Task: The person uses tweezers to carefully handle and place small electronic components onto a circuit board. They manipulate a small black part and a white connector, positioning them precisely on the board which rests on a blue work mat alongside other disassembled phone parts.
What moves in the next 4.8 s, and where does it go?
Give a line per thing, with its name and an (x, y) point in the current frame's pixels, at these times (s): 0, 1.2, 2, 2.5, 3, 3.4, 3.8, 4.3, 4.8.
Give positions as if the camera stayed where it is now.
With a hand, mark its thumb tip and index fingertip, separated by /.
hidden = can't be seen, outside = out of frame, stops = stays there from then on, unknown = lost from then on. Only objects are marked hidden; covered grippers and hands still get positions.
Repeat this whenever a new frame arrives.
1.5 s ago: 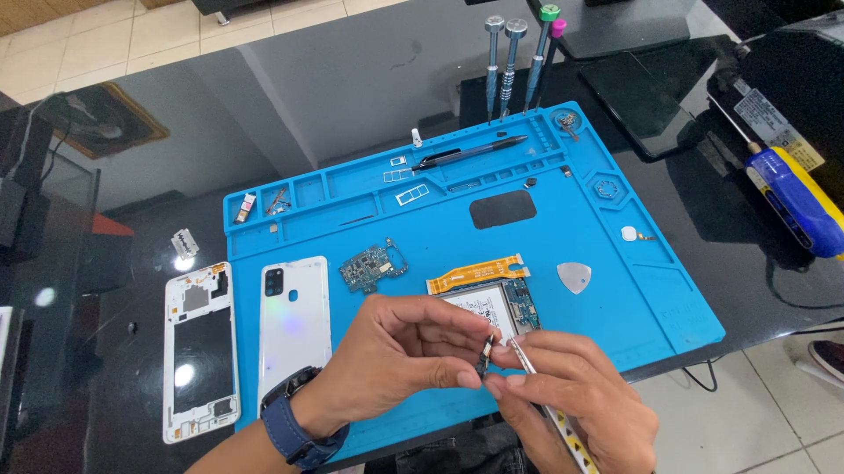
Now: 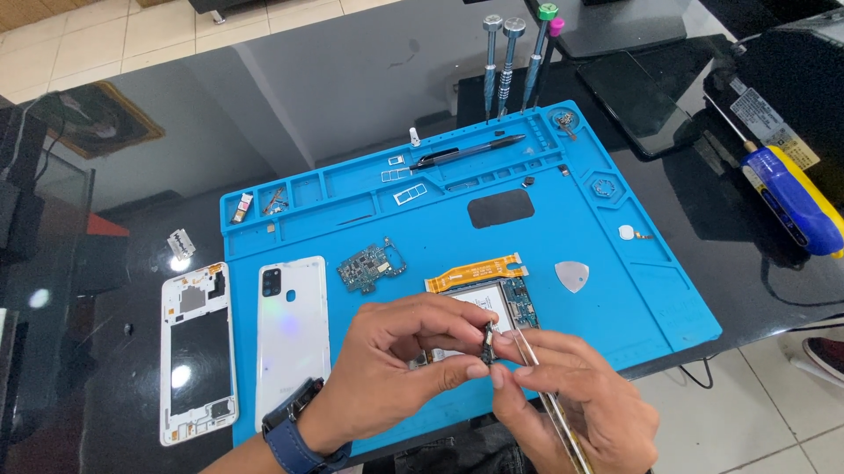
metal tweezers with yellow tape: (554, 411) (558, 403) (567, 404) (575, 403) (579, 399) (586, 402) stops
black camera bracket assembly: (488, 346) (492, 342) (492, 348) (495, 351) (497, 349) (497, 356) (495, 357) (497, 362) (500, 364)
left hand: (479, 364)/(480, 340) (480, 356)/(484, 338) (482, 359)/(486, 337) (485, 363)/(489, 344) (487, 357)/(497, 335) (483, 364)/(494, 342) (484, 365)/(494, 343) (492, 378)/(496, 343) (488, 374)/(497, 352)
right hand: (494, 366)/(515, 374) (498, 365)/(524, 378) (500, 359)/(531, 375) (501, 365)/(533, 373) (509, 358)/(539, 367) (509, 366)/(540, 368) (504, 368)/(541, 370) stops

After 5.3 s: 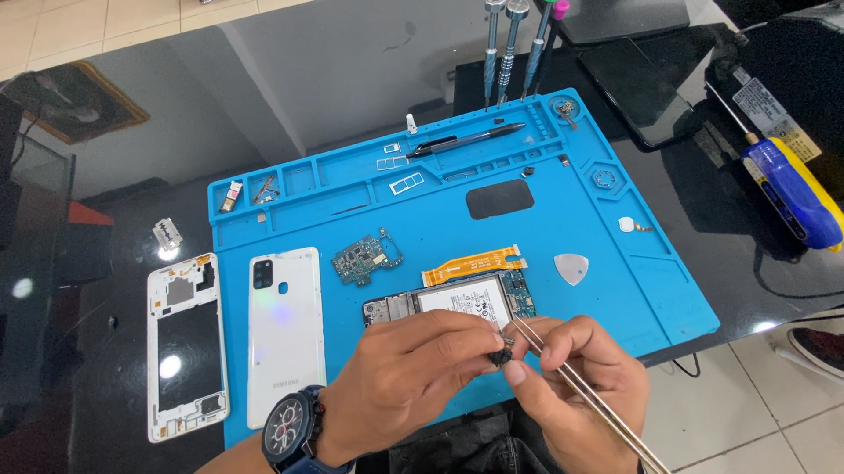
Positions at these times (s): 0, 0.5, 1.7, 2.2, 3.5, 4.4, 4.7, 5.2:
metal tweezers with yellow tape: (593, 398) (588, 397) (634, 362) (608, 281) (577, 393) (635, 386) (633, 361) (639, 383)
black camera bracket assembly: (500, 355) (499, 357) (452, 295) (445, 286) (490, 341) hidden hidden (500, 347)
tiny camera module with connector: (509, 341) (506, 343) (547, 282) (565, 225) stops
left hand: (489, 368)/(493, 343) (482, 368)/(495, 345) (449, 299)/(464, 279) (449, 305)/(460, 258) (484, 350)/(500, 322) (489, 356)/(491, 328) (494, 366)/(497, 334) (475, 355)/(499, 329)
right hand: (510, 364)/(547, 368) (500, 374)/(543, 363) (554, 293)/(569, 296) (591, 229)/(578, 228) (519, 368)/(533, 364) (524, 355)/(530, 361) (527, 345)/(537, 362) (535, 363)/(539, 359)

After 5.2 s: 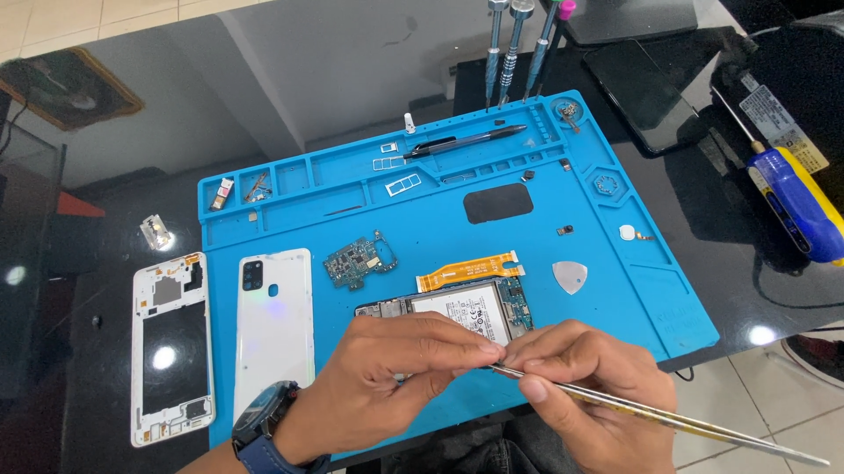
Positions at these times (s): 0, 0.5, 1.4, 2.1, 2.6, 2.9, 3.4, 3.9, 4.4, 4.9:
metal tweezers with yellow tape: (636, 409) (647, 374) (661, 383) (672, 407) (583, 410) (566, 399) (545, 394) (550, 395) (596, 376) (591, 378)
black camera bracket assembly: (492, 366) hidden hidden (479, 377) (474, 344) (471, 339) hidden hidden hidden hidden
left hand: (466, 373)/(492, 348) (471, 390)/(496, 373) (476, 389)/(505, 373) (477, 381)/(504, 367) (473, 354)/(494, 326) (468, 347)/(484, 331) (466, 344)/(484, 325) (460, 338)/(488, 323) (453, 339)/(475, 334) (453, 349)/(478, 332)
right hand: (528, 383)/(533, 379) (526, 379)/(541, 396) (517, 375)/(532, 392) (550, 404)/(553, 385) (515, 386)/(515, 370) (499, 366)/(502, 359) (485, 362)/(489, 352) (486, 360)/(491, 353) (491, 349)/(491, 347) (490, 344)/(492, 344)

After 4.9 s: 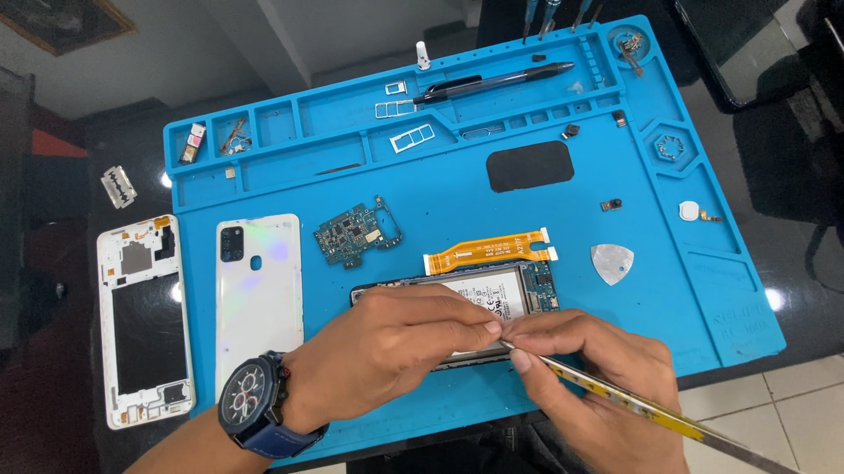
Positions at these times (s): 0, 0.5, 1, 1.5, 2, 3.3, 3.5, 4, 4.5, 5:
metal tweezers with yellow tape: (640, 408) (652, 381) (646, 354) (644, 354) (676, 402) (630, 425) (625, 426) (584, 426) (629, 430) (590, 424)
black camera bracket assembly: hidden hidden hidden (486, 350) (477, 354) (494, 338) (500, 339) stops
left hand: (466, 348)/(498, 334) (473, 362)/(496, 346) (471, 365)/(494, 351) (472, 354)/(502, 335) (478, 356)/(494, 346) (496, 362)/(499, 320) (494, 356)/(507, 324) (497, 351)/(505, 327) (501, 354)/(513, 327) (497, 352)/(505, 325)
right hand: (512, 350)/(514, 348) (512, 353)/(523, 359) (513, 349)/(521, 352) (517, 353)/(524, 352) (584, 363)/(593, 349) (532, 368)/(540, 372) (530, 366)/(544, 373) (524, 366)/(527, 371) (541, 374)/(555, 381) (530, 361)/(538, 378)

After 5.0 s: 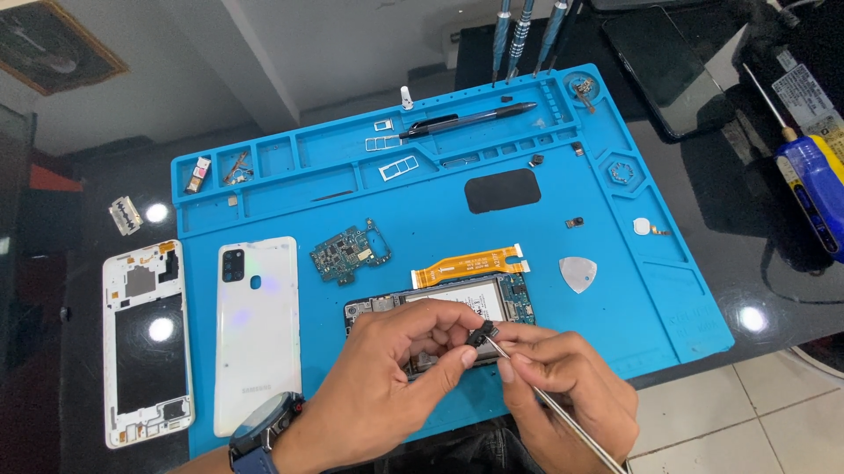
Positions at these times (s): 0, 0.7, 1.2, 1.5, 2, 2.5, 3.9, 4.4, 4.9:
metal tweezers with yellow tape: (557, 409) (617, 415) (613, 417) (613, 421) (635, 414) (605, 405) (567, 425) (581, 445) (573, 447)
black camera bracket assembly: (480, 334) (487, 351) (490, 353) (490, 357) (497, 366) (476, 364) (500, 369) (521, 399) (512, 379)
left hand: (473, 349)/(481, 327) (479, 362)/(490, 339) (484, 360)/(488, 350) (485, 362)/(473, 366) (492, 376)/(489, 369) (482, 372)/(488, 358) (491, 391)/(491, 369) (498, 448)/(515, 414) (502, 405)/(507, 374)
right hand: (503, 358)/(510, 371) (530, 377)/(541, 375) (522, 374)/(534, 373) (518, 375)/(533, 379) (529, 384)/(543, 386) (566, 373)/(539, 349) (502, 378)/(507, 362) (519, 406)/(527, 388) (514, 396)/(520, 376)

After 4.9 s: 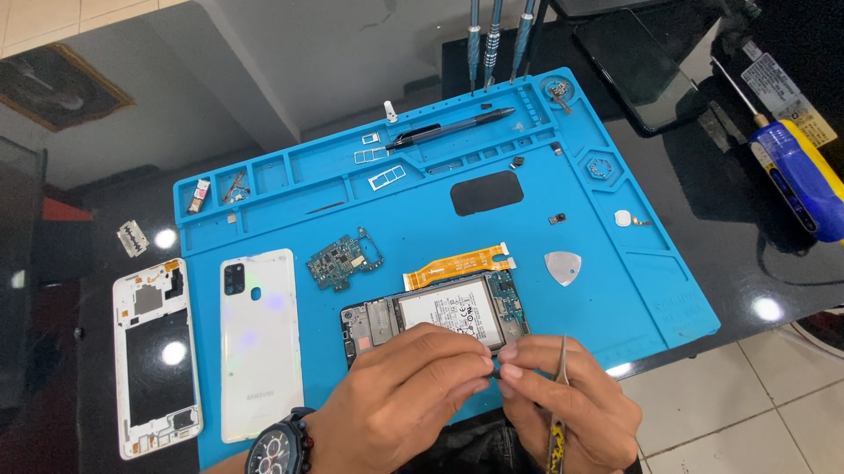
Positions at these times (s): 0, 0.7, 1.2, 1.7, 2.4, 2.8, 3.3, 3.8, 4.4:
metal tweezers with yellow tape: (557, 428) (556, 412) (563, 408) (572, 408) (562, 412) (568, 414) (557, 416) (550, 416) (556, 405)
black camera bracket assembly: (496, 367) (492, 361) (493, 364) (498, 367) (499, 368) (503, 380) (501, 388) (497, 378) (492, 372)
left hand: (487, 392)/(489, 362) (485, 386)/(487, 357) (474, 387)/(476, 371) (482, 395)/(485, 370) (485, 397)/(487, 368) (480, 410)/(490, 382) (477, 424)/(491, 393) (475, 419)/(488, 387) (478, 396)/(476, 377)
right hand: (500, 384)/(504, 364) (496, 375)/(502, 357) (499, 378)/(510, 357) (502, 381)/(519, 365) (501, 384)/(509, 359) (511, 386)/(524, 384) (508, 396)/(516, 384) (509, 391)/(507, 378) (510, 384)/(500, 361)

